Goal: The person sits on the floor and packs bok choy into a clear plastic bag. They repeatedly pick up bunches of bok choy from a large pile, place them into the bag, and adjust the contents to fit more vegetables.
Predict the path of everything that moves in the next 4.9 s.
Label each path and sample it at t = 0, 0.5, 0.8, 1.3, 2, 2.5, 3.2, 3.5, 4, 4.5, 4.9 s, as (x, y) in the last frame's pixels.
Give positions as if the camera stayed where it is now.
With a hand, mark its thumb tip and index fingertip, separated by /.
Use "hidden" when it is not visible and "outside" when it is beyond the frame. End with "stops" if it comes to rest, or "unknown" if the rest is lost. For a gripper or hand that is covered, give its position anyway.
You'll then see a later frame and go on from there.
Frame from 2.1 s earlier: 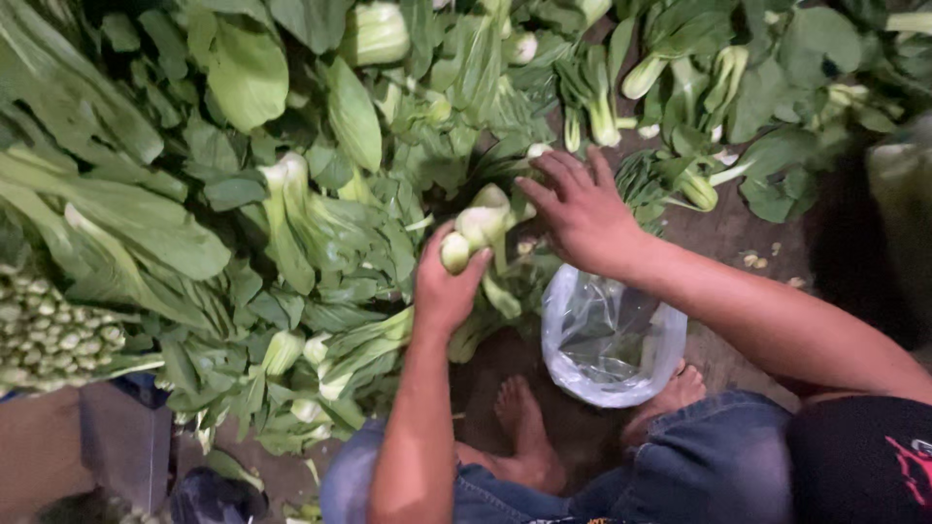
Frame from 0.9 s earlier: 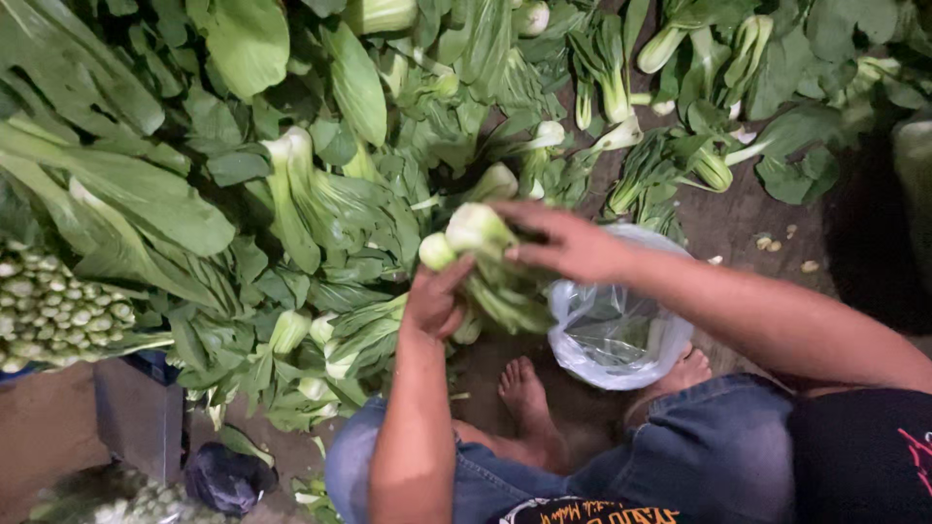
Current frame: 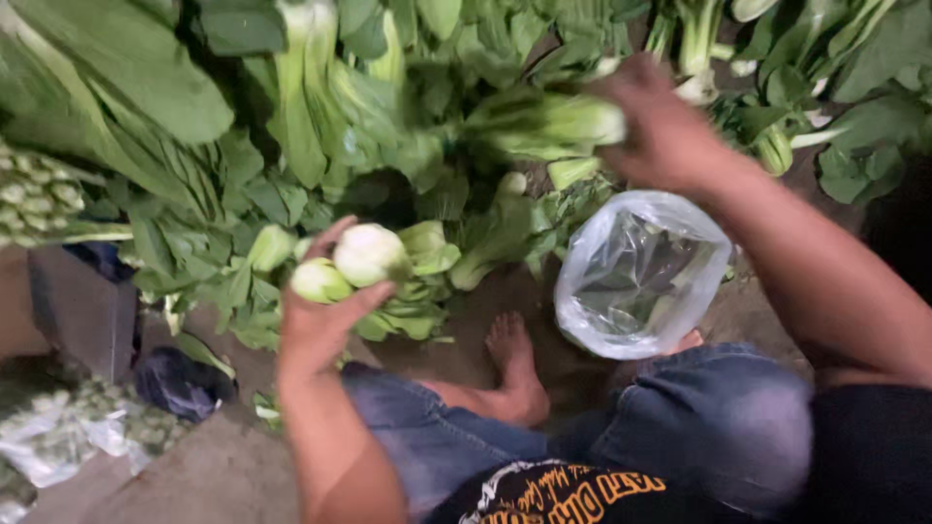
clear plastic bag: (641, 274) (641, 274) (641, 274) (641, 274) (641, 274) (641, 274) (641, 274) (641, 274) (719, 232) (776, 230) (752, 211)
bunch of bok choy: (367, 271) (494, 205) (539, 192) (527, 216) (565, 205) (789, 113) (742, 280) (879, 339) outside (788, 239) (742, 195)
large bok choy head: (553, 124) (579, 174) (592, 137) hidden hidden hidden hidden hidden hidden hidden hidden
left hand: (387, 288)/(353, 222) (492, 212)/(501, 164) (524, 188)/(527, 158) (532, 209)/(529, 176) (573, 202)/(568, 156) (793, 102)/(833, 51) (744, 267)/(742, 258) (704, 313)/(703, 248) (689, 329)/(698, 304) (700, 183)/(690, 114) (675, 150)/(665, 107)
right hand: (608, 154)/(584, 86) (582, 158)/(574, 94) (584, 123)/(596, 70) outside outside outside (699, 327)/(858, 283) (836, 363)/outside (871, 343)/outside (757, 295)/(900, 220) (711, 238)/(823, 129)

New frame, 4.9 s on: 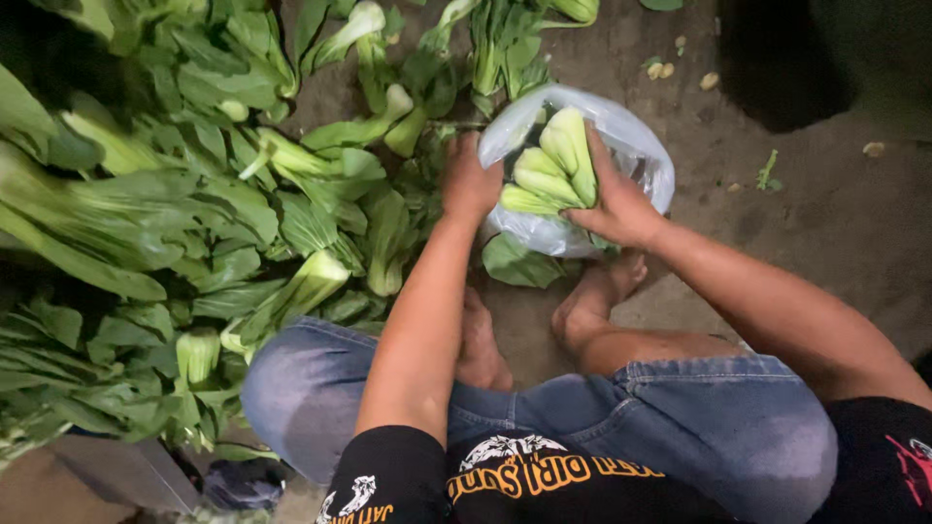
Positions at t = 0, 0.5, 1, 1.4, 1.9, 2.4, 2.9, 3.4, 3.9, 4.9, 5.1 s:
clear plastic bag: (575, 172) (545, 188) (523, 192) (503, 207) (509, 193) (514, 182) (508, 181) (514, 180) (509, 163) (496, 139) (496, 139)
bunch of bok choy: (553, 172) (524, 187) (501, 190) (494, 200) (486, 192) (490, 184) (480, 185) (480, 182) (479, 166) (501, 136) (501, 136)
bunch of bok choy: hidden hidden hidden hidden hidden hidden hidden hidden hidden (299, 120) (350, 84)
left hand: (505, 143)/(478, 113) (480, 182)/(460, 148) (465, 175)/(443, 148) (436, 173)/(418, 149) (452, 177)/(437, 156) (465, 153)/(448, 123) (458, 162)/(439, 125) (450, 185)/(432, 170) (466, 181)/(435, 150) (314, 165)/(285, 97) (356, 151)/(342, 78)
right hand: (553, 212)/(579, 96) (529, 224)/(536, 121) (507, 231)/(504, 125) (502, 237)/(509, 144) (496, 228)/(501, 137) (482, 168)/(498, 115) (465, 218)/(453, 142) (463, 216)/(456, 138) (470, 200)/(449, 137) outside (345, 79)/(326, 3)

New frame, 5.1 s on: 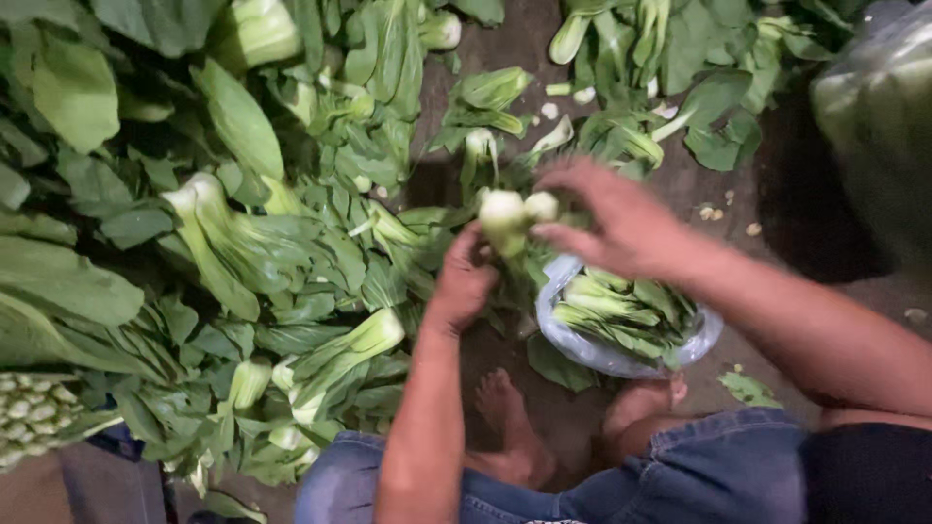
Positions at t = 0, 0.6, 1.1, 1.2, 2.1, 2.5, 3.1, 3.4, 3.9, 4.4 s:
clear plastic bag: (628, 317) (628, 317) (628, 317) (628, 317) (628, 317) (628, 317) (628, 317) (628, 317) (628, 317) (627, 282)
bunch of bok choy: (507, 226) (472, 245) (419, 289) (408, 276) (430, 226) (432, 288) (417, 197) (533, 161) (573, 162) (716, 200)
left hand: (497, 276)/(502, 220) (486, 258)/(471, 220) (422, 286)/(396, 257) (408, 279)/(376, 244) (430, 240)/(416, 216) (416, 296)/(389, 268) (416, 215)/(378, 159) (496, 187)/(479, 129) (563, 200)/(562, 169) (608, 304)/(574, 285)
right hand: (542, 240)/(540, 187) (469, 199)/(469, 194) outside outside (462, 195)/(445, 172) outside (501, 96)/(486, 22) (567, 132)/(585, 51) (585, 239)/(678, 112) (737, 255)/(785, 152)

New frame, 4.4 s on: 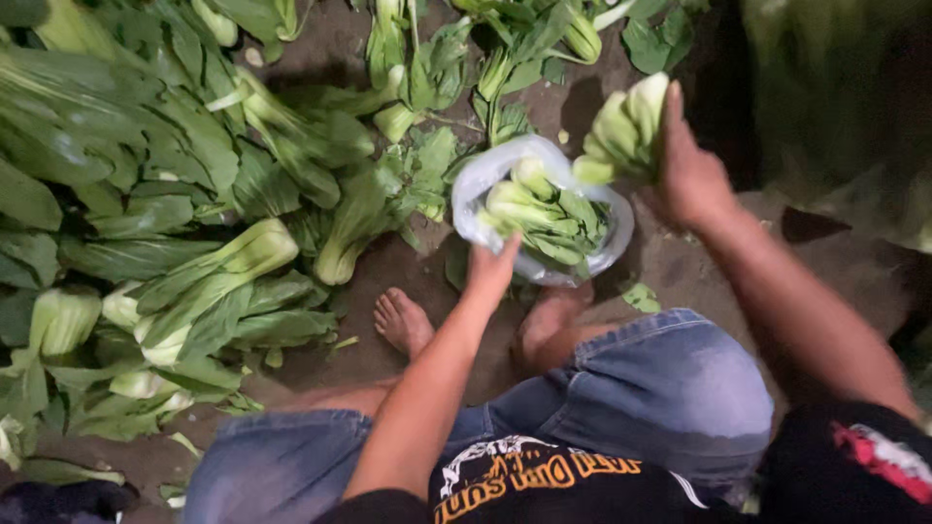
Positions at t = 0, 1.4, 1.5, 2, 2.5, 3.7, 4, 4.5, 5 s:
clear plastic bag: (542, 210) (525, 151) (524, 152) (520, 153) (523, 156) (523, 146) (522, 140) (520, 146) (510, 136)
bunch of bok choy: (626, 131) (516, 149) (514, 150) (511, 151) (510, 152) (514, 141) (515, 139) (510, 141) (508, 136)
left hand: (520, 231)/(486, 211) (436, 186)/(414, 172) (431, 190)/(406, 170) (428, 194)/(396, 161) (459, 191)/(412, 165) (424, 149)/(393, 128) (425, 145)/(382, 120) (422, 150)/(394, 101) (422, 162)/(355, 114)
right hand: (636, 187)/(691, 89) (552, 186)/(535, 90) (552, 187)/(534, 92) (548, 189)/(534, 92) (544, 187)/(531, 88) (533, 181)/(550, 79) stops

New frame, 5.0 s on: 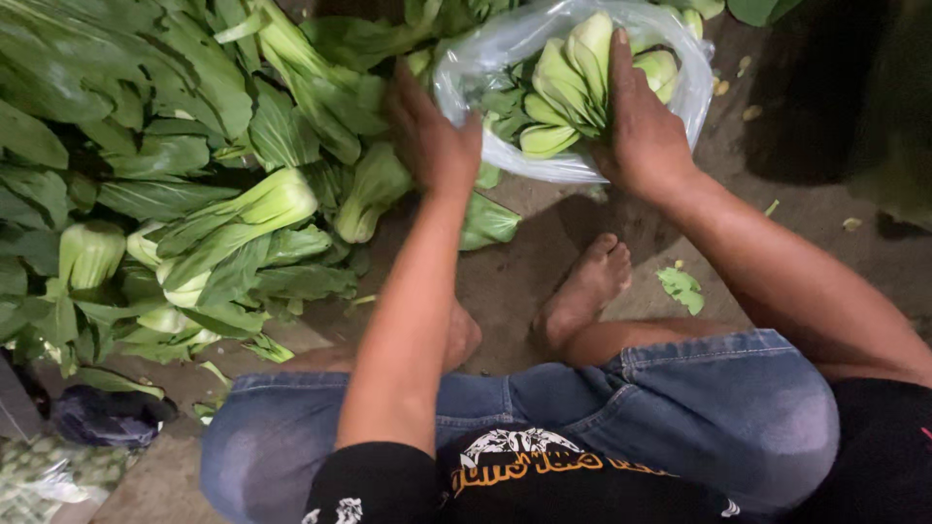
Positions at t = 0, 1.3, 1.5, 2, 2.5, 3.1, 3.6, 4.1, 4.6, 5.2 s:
clear plastic bag: (574, 90) (571, 100) (576, 102) (578, 106) (572, 99) (573, 100) (572, 104) (570, 108) (569, 101) (562, 109)
left hand: (467, 111)/(396, 49) (457, 117)/(453, 82) (482, 154)/(480, 144) (479, 161)/(470, 149) (466, 123)/(454, 79) (468, 112)/(468, 38) (475, 141)/(472, 108) (459, 135)/(464, 73) (458, 86)/(433, 44) (439, 116)/(437, 67)
right hand: (594, 147)/(631, 27) (588, 147)/(634, 30) (592, 149)/(634, 32) (588, 145)/(635, 30) (588, 148)/(633, 32) (596, 154)/(638, 38) (589, 157)/(638, 51) (587, 154)/(635, 49) (587, 160)/(636, 56) (578, 161)/(634, 67)

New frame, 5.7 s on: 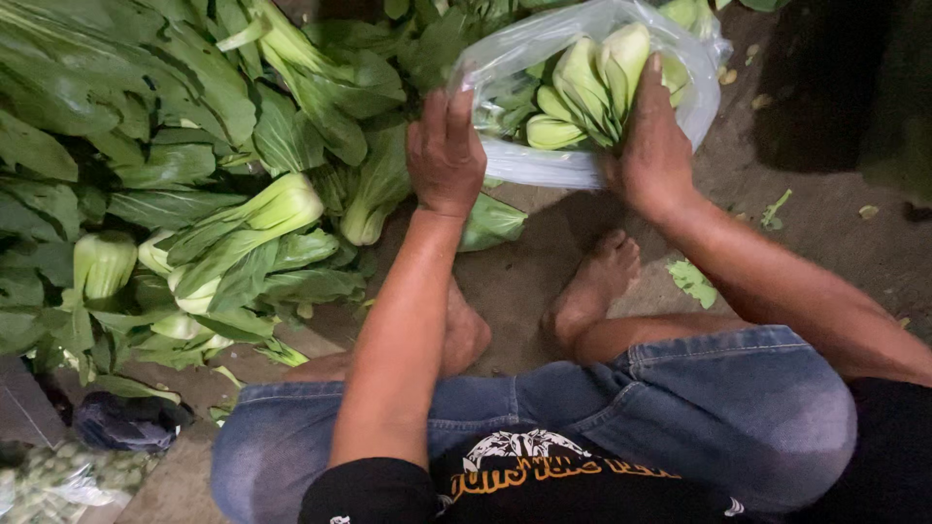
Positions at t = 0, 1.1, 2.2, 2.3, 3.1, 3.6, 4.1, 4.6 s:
clear plastic bag: (585, 93) (574, 103) (568, 110) stops
bunch of bok choy: (590, 90) (577, 99) (533, 112) (526, 116) (508, 126) (511, 128) (509, 129) (514, 135)
left hand: (458, 114)/(463, 73) (487, 139)/(429, 74) (462, 137)/(415, 109) (465, 133)/(423, 111) (470, 82)/(428, 51) (464, 81)/(437, 48) (482, 144)/(446, 123) (448, 152)/(428, 136)
right hand: (602, 149)/(661, 46) (596, 156)/(640, 53) (574, 168)/(575, 63) (568, 173)/(565, 67) (497, 141)/(507, 49) (486, 141)/(490, 68) (493, 162)/(484, 83) (519, 191)/(487, 150)

